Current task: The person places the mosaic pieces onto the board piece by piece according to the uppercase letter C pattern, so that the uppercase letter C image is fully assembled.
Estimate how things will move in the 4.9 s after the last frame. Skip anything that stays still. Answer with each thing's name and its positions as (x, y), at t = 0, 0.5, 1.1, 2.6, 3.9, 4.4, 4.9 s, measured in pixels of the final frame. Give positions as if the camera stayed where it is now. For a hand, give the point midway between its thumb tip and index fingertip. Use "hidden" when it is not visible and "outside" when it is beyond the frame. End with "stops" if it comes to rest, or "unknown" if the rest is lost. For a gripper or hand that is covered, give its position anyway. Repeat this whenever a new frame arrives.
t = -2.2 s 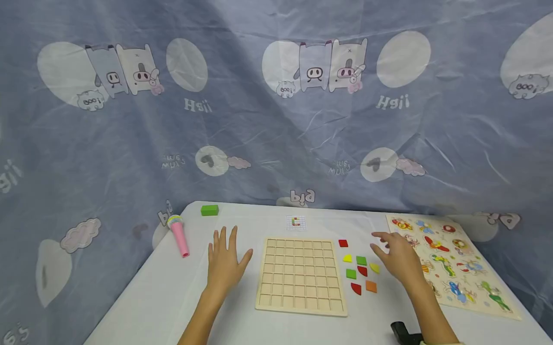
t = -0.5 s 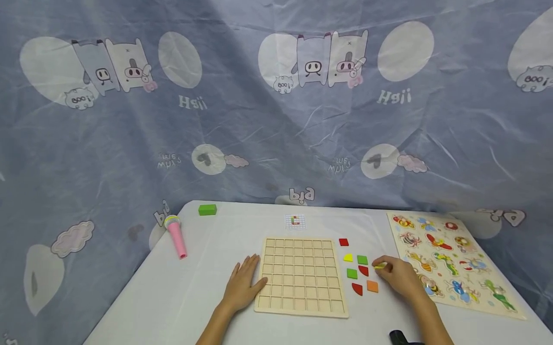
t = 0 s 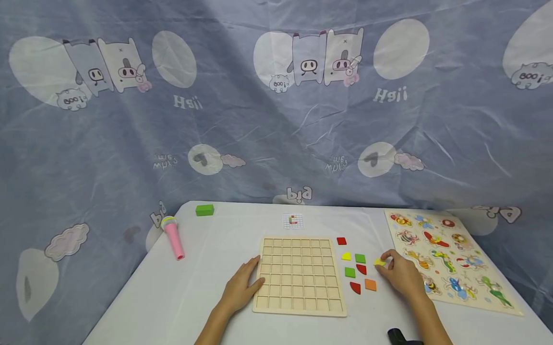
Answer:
yellow quarter-circle tile: (379, 263) (378, 263) (383, 260) (348, 243) (305, 250) stops
right hand: (386, 264) (383, 264) (392, 265) (355, 246) (309, 251) (316, 250) (349, 248)

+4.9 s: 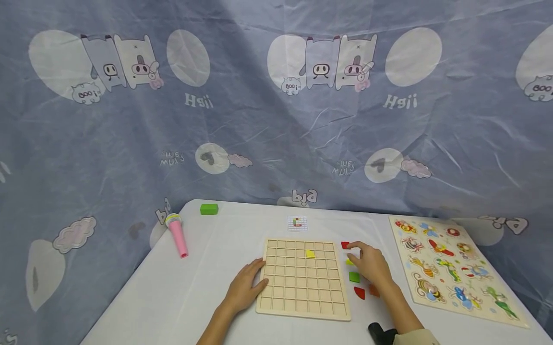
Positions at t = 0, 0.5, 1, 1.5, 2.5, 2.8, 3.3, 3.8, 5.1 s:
red square tile: (345, 245) (345, 245) (346, 247) (332, 236) (301, 253) stops
right hand: (354, 252) (357, 243) (356, 249) (341, 238) (310, 254) (308, 254) (311, 248) (347, 251) (359, 263)

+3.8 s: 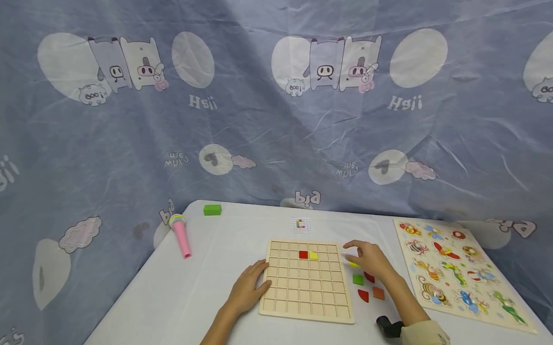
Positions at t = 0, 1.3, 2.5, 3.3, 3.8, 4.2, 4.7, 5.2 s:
yellow quarter-circle tile: (353, 265) (354, 263) (330, 249) (293, 248) (293, 253) stops
right hand: (350, 253) (363, 265) (338, 251) (303, 249) (302, 254) stops

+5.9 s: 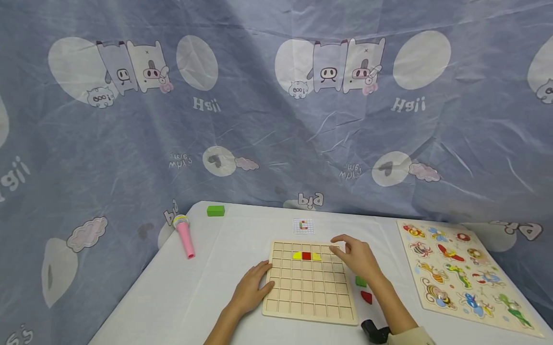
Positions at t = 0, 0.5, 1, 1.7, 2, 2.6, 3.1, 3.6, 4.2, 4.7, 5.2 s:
green square tile: (372, 267) (372, 267) (372, 267) (371, 264) (359, 256) (314, 255) (298, 263) stops
right hand: (336, 246) (380, 259) (382, 268) (380, 265) (370, 260) (324, 258) (307, 263) (306, 264) (321, 262) (357, 270) (370, 283)

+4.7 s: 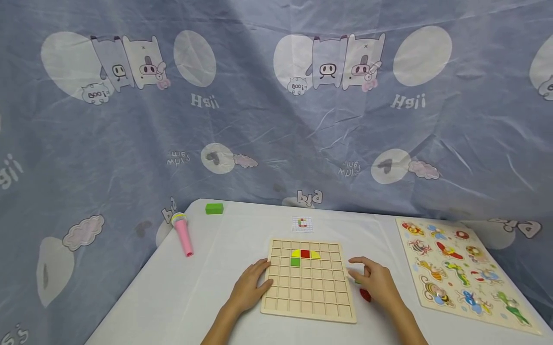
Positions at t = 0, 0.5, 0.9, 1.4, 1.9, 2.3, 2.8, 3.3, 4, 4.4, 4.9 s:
green square tile: (360, 279) (360, 279) (360, 277) (341, 268) (308, 272) (300, 271) (295, 271) stops
right hand: (355, 268) (368, 281) (368, 278) (350, 270) (316, 273) (307, 272) (302, 273) (303, 271) (348, 270) (368, 273) (381, 279)

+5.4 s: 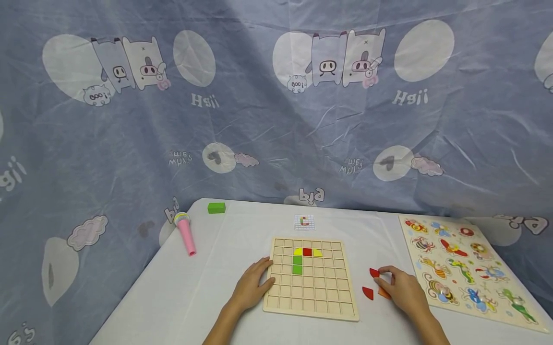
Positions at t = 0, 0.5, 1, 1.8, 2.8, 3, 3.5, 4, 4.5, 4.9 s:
red quarter-circle tile: (374, 272) (332, 263) (298, 275) (297, 279) stops
orange square tile: (383, 292) (383, 292) (383, 292) (383, 292) (383, 292) (384, 292) (377, 282) (320, 275) (307, 279) (307, 280)
right hand: (383, 277) (341, 266) (306, 278) (305, 281) (387, 289) (394, 296) (386, 285) (330, 278) (316, 280) (316, 281)

